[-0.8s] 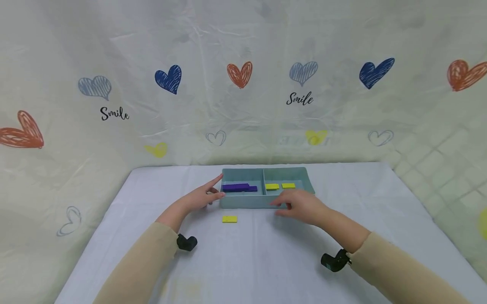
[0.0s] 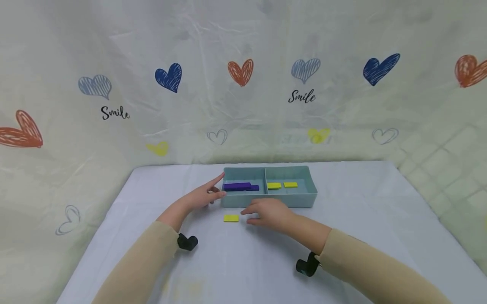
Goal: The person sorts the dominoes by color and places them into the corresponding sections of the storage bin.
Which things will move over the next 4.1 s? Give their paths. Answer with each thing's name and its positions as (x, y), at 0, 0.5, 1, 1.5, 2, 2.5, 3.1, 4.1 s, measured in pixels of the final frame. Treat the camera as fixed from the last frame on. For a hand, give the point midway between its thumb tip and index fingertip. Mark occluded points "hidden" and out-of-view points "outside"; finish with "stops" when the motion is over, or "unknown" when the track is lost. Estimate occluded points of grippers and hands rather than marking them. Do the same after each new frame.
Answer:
yellow domino: (231, 219) (231, 219) (231, 219) (232, 219) (240, 217) (260, 203) (288, 182) (286, 184)
right hand: (251, 221) (240, 222) (237, 223) (237, 222) (246, 220) (267, 207) (294, 185) (292, 187)

